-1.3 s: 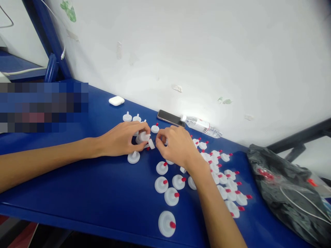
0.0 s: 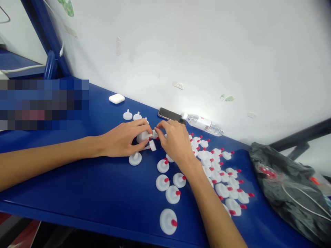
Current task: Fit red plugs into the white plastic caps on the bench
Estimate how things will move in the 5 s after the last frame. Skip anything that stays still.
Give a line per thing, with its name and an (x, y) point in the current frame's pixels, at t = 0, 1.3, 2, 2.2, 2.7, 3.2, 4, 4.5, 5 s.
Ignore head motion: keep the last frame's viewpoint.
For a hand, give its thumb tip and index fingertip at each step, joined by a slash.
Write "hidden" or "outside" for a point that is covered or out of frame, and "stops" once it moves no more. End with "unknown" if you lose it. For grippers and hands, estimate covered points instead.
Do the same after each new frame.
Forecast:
white plastic nozzle cap: (143, 136) (139, 137) (139, 136) (139, 137) (139, 142) stops
left hand: (148, 141)/(151, 138) (146, 136)/(149, 141) (145, 137)/(149, 140) (145, 137)/(149, 140) (145, 137)/(149, 141) (145, 137)/(148, 142) stops

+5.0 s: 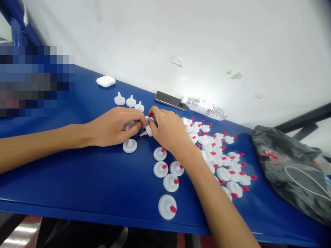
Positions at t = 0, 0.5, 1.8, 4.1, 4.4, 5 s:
white plastic nozzle cap: (147, 120) (147, 120) (146, 114) (128, 109) (123, 113) (122, 106)
small red plug: (151, 114) (150, 114) (155, 105) hidden hidden hidden
left hand: (138, 126)/(143, 130) (138, 126)/(143, 131) (144, 116)/(147, 102) (134, 114)/(130, 108) (126, 122)/(129, 115) (133, 117)/(130, 107)
right hand: (152, 119)/(151, 118) (154, 120)/(151, 119) (153, 105)/(152, 113) (135, 94)/(134, 127) (131, 93)/(139, 127) (136, 97)/(139, 125)

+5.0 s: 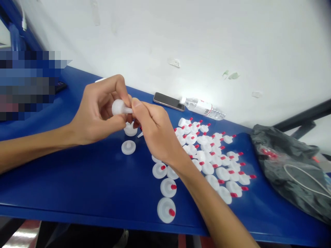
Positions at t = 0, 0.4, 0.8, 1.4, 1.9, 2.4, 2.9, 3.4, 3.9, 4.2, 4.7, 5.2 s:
white plastic nozzle cap: (119, 108) (118, 106) (119, 105) (129, 107) (119, 90) (120, 87) (129, 98) (138, 109) (160, 112) (163, 119) stops
white plastic nozzle cap: hidden hidden hidden hidden (163, 127) (163, 127) (163, 127) (163, 127) (163, 127) (163, 127) (163, 125) (132, 109)
left hand: (131, 119)/(128, 109) (127, 116)/(123, 109) (128, 116)/(123, 103) (136, 114)/(139, 109) (121, 101)/(119, 102) (131, 88)/(132, 91) unknown
right hand: (133, 99)/(137, 127) (128, 104)/(132, 127) (130, 100)/(130, 125) (143, 96)/(146, 121) (192, 79)/(194, 101) (167, 106)/(165, 113) (158, 108)/(157, 114) (144, 107)/(145, 109) (164, 107)/(160, 108) (163, 111)/(168, 117) (161, 116)/(168, 122) (139, 101)/(141, 107)

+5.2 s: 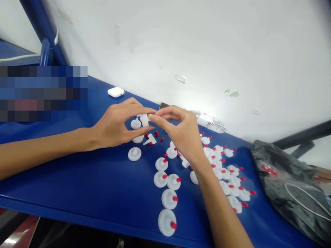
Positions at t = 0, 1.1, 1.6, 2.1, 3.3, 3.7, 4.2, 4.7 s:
white plastic nozzle cap: (145, 120) (133, 123) (133, 112) (133, 115) hidden hidden hidden hidden
white plastic nozzle cap: hidden hidden hidden hidden (181, 137) (182, 120) (152, 119) (149, 123)
left hand: (152, 127)/(159, 115) (137, 132)/(134, 134) (140, 110)/(132, 120) (142, 114)/(144, 118) (139, 122)/(145, 124) (141, 119)/(146, 120) (150, 127)/(157, 115) (150, 130)/(152, 119)
right hand: (152, 114)/(152, 119) (138, 123)/(140, 141) (186, 100)/(185, 119) (158, 131)/(160, 132) (184, 129)/(184, 132) (187, 115)/(185, 114) (153, 109)/(160, 115) (150, 110)/(162, 134)

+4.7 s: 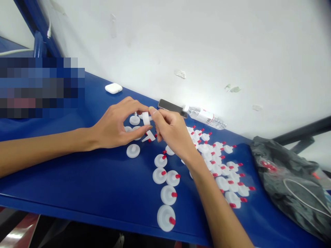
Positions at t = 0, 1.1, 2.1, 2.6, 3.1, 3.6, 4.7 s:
white plastic nozzle cap: (146, 118) (133, 112) (127, 102) (132, 104) (143, 112) (155, 120) (155, 127)
left hand: (148, 127)/(150, 115) (142, 116)/(137, 125) (134, 101)/(131, 113) (141, 109)/(140, 111) (148, 119)/(149, 98) (143, 116)/(149, 102) (143, 125)/(148, 129)
right hand: (148, 106)/(160, 130) (140, 107)/(141, 131) (151, 126)/(150, 125) (152, 117)/(150, 118) (148, 112)/(148, 111) (160, 116)/(157, 120) (159, 122)/(158, 127)

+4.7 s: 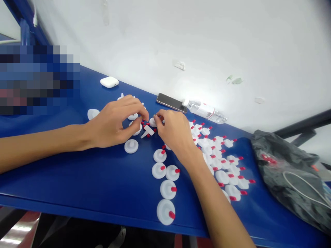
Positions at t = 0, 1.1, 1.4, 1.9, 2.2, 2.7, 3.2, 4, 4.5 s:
left hand: (140, 120)/(146, 123) (141, 127)/(147, 132) (142, 126)/(148, 133) (142, 128)/(148, 134) (141, 130)/(147, 136) (142, 127)/(151, 125) (145, 119)/(151, 113) (142, 117)/(149, 118) (142, 118)/(147, 121)
right hand: (157, 116)/(157, 122) (155, 116)/(157, 125) (154, 117)/(155, 124) (154, 119)/(155, 124) (154, 119)/(154, 124) (155, 117)/(153, 121) (154, 112)/(152, 116) (178, 111)/(178, 114) (169, 129)/(174, 131)

